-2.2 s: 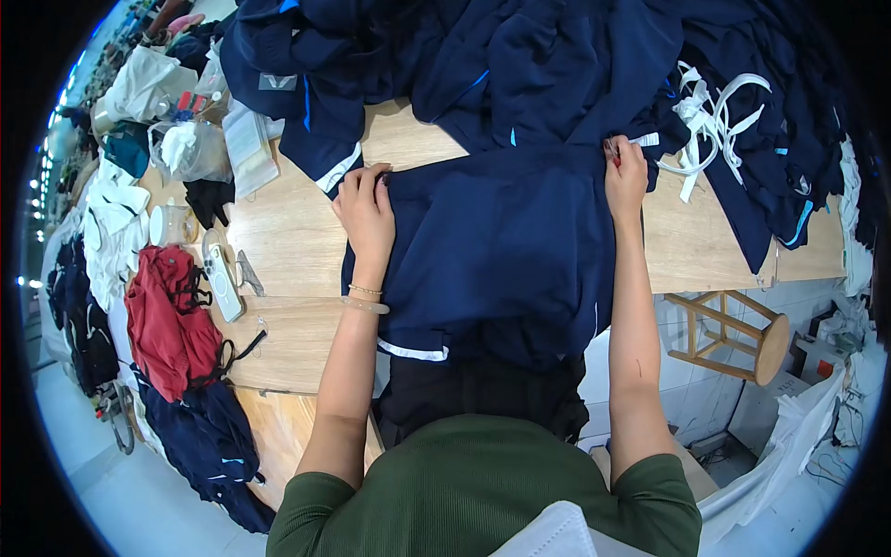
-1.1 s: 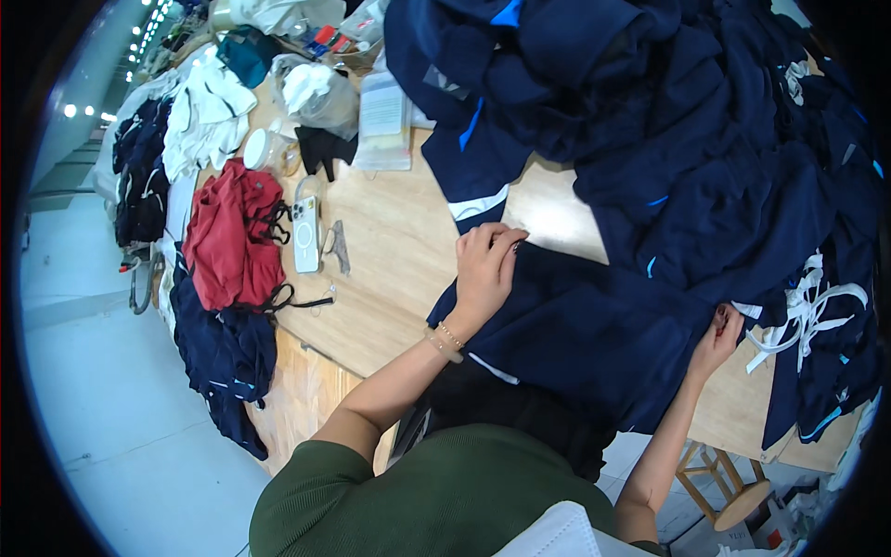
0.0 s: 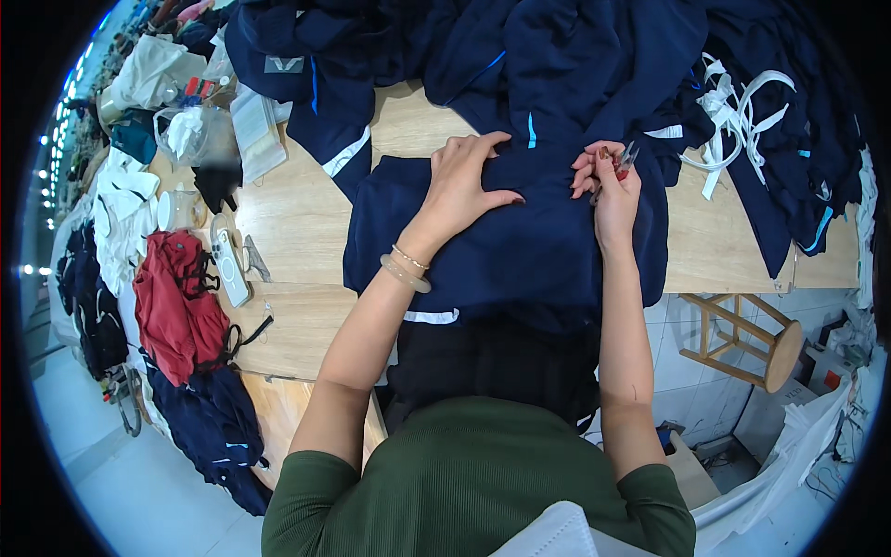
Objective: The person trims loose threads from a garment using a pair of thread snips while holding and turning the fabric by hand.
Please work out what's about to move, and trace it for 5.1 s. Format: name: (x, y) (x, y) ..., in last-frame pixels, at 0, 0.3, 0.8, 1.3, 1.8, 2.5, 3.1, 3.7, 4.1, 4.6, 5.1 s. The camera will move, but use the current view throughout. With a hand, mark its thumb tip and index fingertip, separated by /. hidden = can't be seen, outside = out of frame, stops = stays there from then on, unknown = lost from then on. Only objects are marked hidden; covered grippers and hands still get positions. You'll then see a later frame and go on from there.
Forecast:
navy blue shorts: (504, 240) (522, 246) (510, 243) (511, 244) (507, 237) (506, 241) (515, 235) (511, 234) (497, 234) stops
red-handled thread snips: (624, 163) (616, 154) (573, 213) (646, 163) (611, 182) (568, 183) (634, 151) (579, 171) (651, 167) (611, 135) (678, 144)
left hand: (512, 187)/(509, 141) (520, 216)/(521, 201) (519, 205)/(522, 185) (521, 206)/(524, 186) (513, 210)/(523, 180) (510, 212)/(517, 181) (482, 169)/(502, 177) (490, 170)/(507, 169) (457, 171)/(465, 178) (440, 166)/(443, 170) (395, 196)/(398, 185)
right hand: (603, 146)/(587, 149) (593, 137)/(575, 141) (538, 185)/(547, 181) (614, 148)/(604, 166) (598, 193)/(602, 168) (567, 196)/(570, 169) (586, 134)/(578, 143) (561, 182)/(573, 160) (604, 151)/(600, 155) (581, 139)/(565, 158) (640, 158)/(632, 155)

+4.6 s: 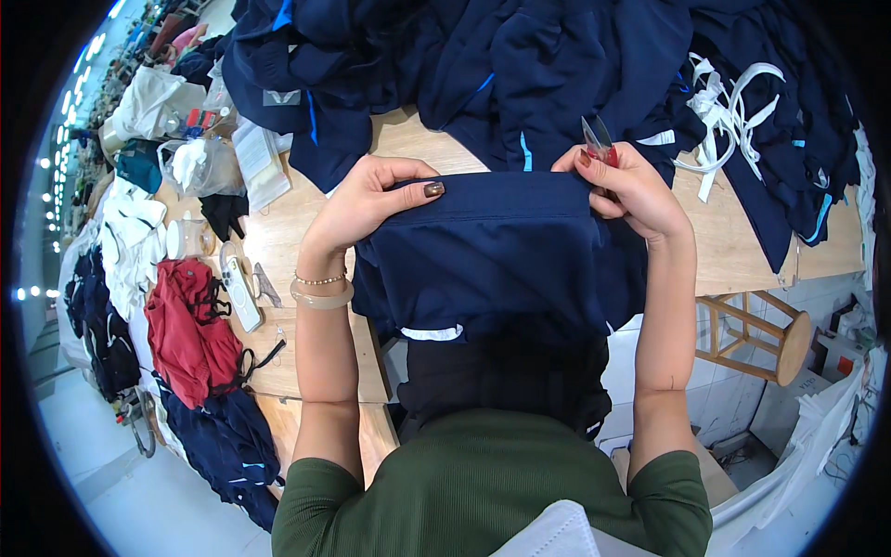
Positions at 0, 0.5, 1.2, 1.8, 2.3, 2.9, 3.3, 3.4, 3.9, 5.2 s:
navy blue shorts: (498, 255) (498, 250) (509, 257) (524, 268) (511, 266) (510, 263) (510, 266) (510, 266) (508, 265) (508, 277)
red-handled thread snips: (601, 150) (670, 152) (625, 238) (636, 221) (595, 211) (584, 211) (575, 205) (573, 206) (565, 206) (554, 212)
left hand: (438, 192)/(442, 196) (398, 223)/(399, 211) (420, 259)/(441, 232) (551, 211)/(547, 195) (533, 186)/(529, 185) (537, 199)/(540, 193) (533, 190)/(533, 191) (533, 189)/(534, 190) (528, 181)/(531, 184) (499, 217)/(506, 236)
right hand: (572, 157)/(559, 177) (633, 169)/(625, 167) (612, 231)/(596, 205) (628, 216)/(620, 190) (590, 220)/(606, 207) (579, 220)/(588, 204) (572, 215)/(579, 199) (571, 214)/(576, 200) (566, 212)/(569, 200) (555, 222)/(561, 199)

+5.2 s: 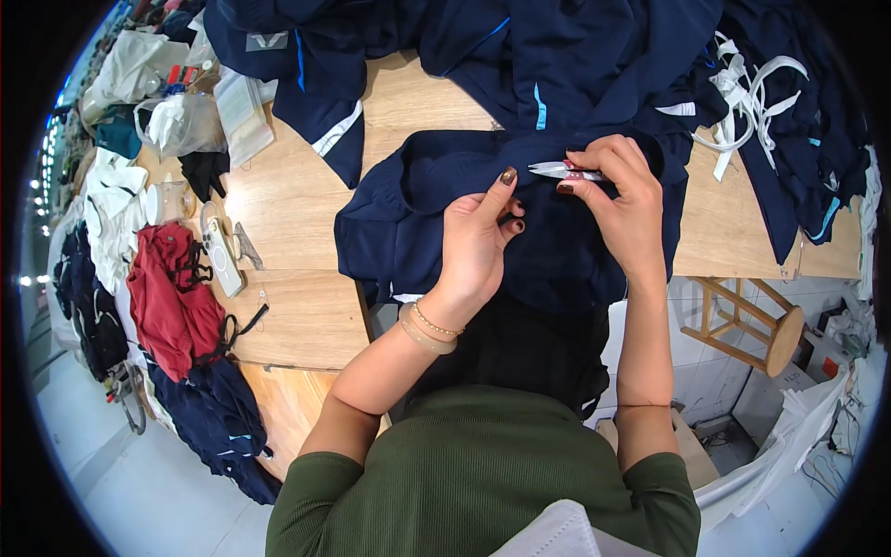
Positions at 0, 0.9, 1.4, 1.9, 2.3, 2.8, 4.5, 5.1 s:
navy blue shorts: (522, 240) (527, 239) (529, 240) (526, 237) (473, 210) (473, 210) (505, 273) (497, 232)
red-handled thread snips: (568, 171) (564, 171) (569, 169) (563, 166) (645, 160) (625, 167) (851, 228) (604, 127)
left hand: (507, 172)/(513, 193) (503, 169)/(509, 191) (505, 171)/(510, 191) (505, 170)/(509, 193) (477, 200)/(541, 240) (78, 424)/(156, 519) (262, 218)/(286, 190) (495, 180)/(485, 148)
right hand: (568, 182)/(577, 159) (558, 184)/(568, 156) (564, 180)/(576, 156) (556, 178)/(570, 153) (650, 148)/(651, 126) (631, 175)/(615, 159) (828, 220)/(810, 209) (573, 117)/(554, 129)

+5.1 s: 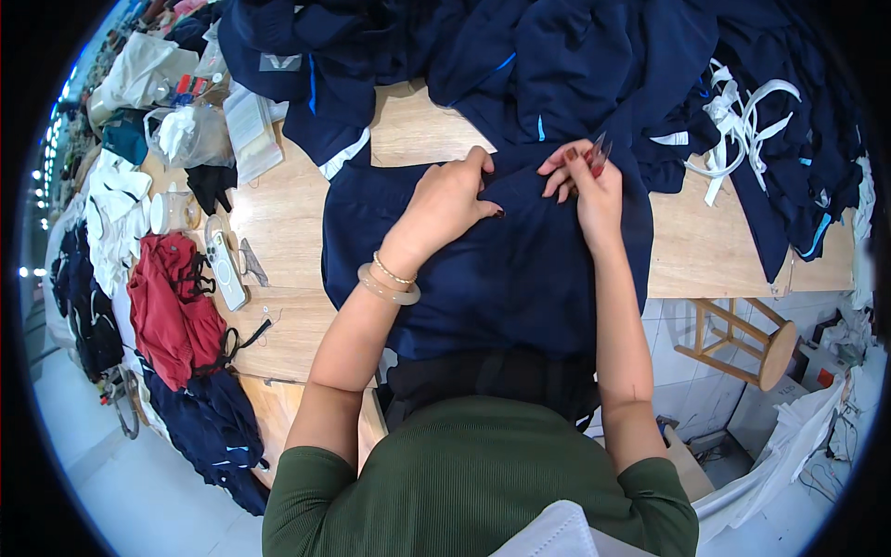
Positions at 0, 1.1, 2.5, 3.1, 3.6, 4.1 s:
red-handled thread snips: (597, 159) (626, 191) (578, 197) (593, 194) (597, 201) (692, 143)
left hand: (494, 208)/(485, 177) (521, 207)/(508, 115) (527, 193)/(512, 115) (523, 197)/(502, 105) (518, 200)/(511, 107) (507, 211)/(508, 123)
right hand: (568, 149)/(550, 160) (574, 167)/(579, 169) (554, 202)/(588, 193) (567, 201)/(594, 192) (546, 191)/(563, 167) (665, 130)/(650, 132)

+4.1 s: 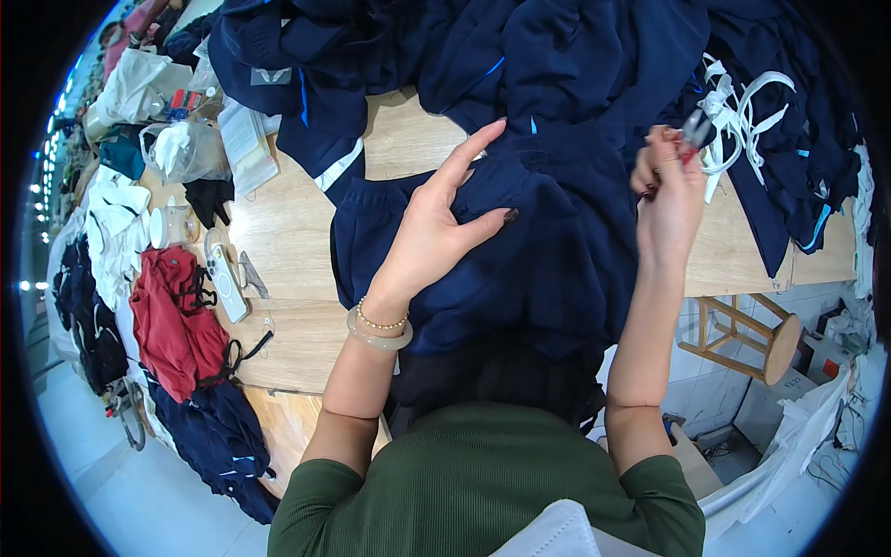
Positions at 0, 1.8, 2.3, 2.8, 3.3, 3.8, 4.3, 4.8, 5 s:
navy blue shorts: (501, 258) (485, 258) stops
red-handled thread snips: (689, 141) (543, 163) (542, 160) (563, 176) (562, 205) (559, 203) (556, 200) (588, 145) (557, 205)
left hand: (503, 217)/(501, 128) (493, 148)/(492, 150) (479, 140)/(479, 141) (480, 173)/(475, 162) (496, 170)/(481, 148) (499, 170)/(485, 147) (499, 165)/(485, 147) (489, 165)/(475, 160) (490, 168)/(477, 163)
right hand: (661, 129)/(646, 131) (531, 169)/(551, 157) (530, 166)/(549, 157) (550, 184)/(562, 169) (549, 219)/(568, 199) (546, 216)/(566, 196) (544, 210)/(562, 193) (589, 166)/(589, 148) (518, 215)/(524, 182)

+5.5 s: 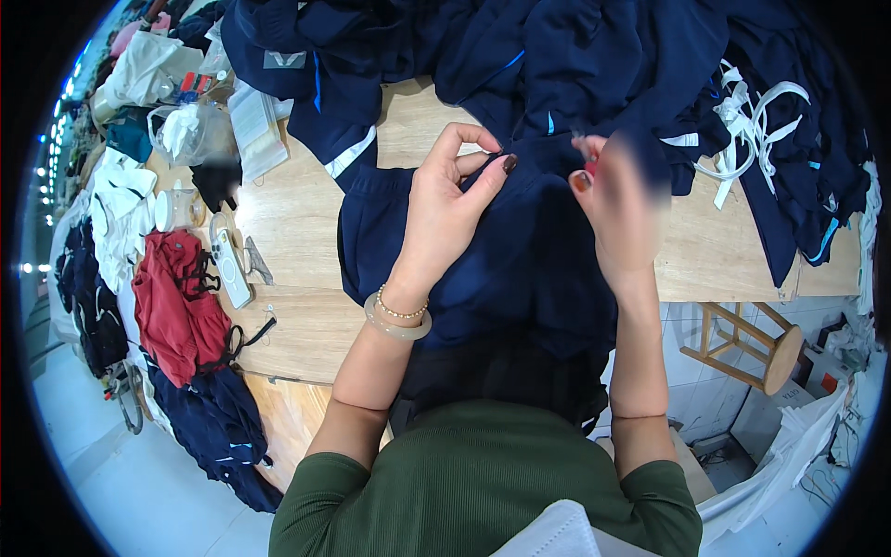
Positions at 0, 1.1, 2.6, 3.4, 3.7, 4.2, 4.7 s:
red-handled thread snips: (588, 157) (579, 198) (545, 161) (545, 160) (562, 139) (583, 170) (613, 194)
left hand: (508, 162)/(493, 153) (518, 174)/(513, 157) (501, 150)/(496, 149) (494, 149)/(497, 147) (443, 127)/(458, 139) (504, 202)/(495, 143) (520, 190)/(499, 126)
right hand: (574, 174)/(579, 164) (574, 193)/(568, 194) (545, 170)/(555, 153) (544, 168)/(552, 152) (569, 150)/(574, 132) (568, 180)/(574, 157) (570, 172)/(569, 166)

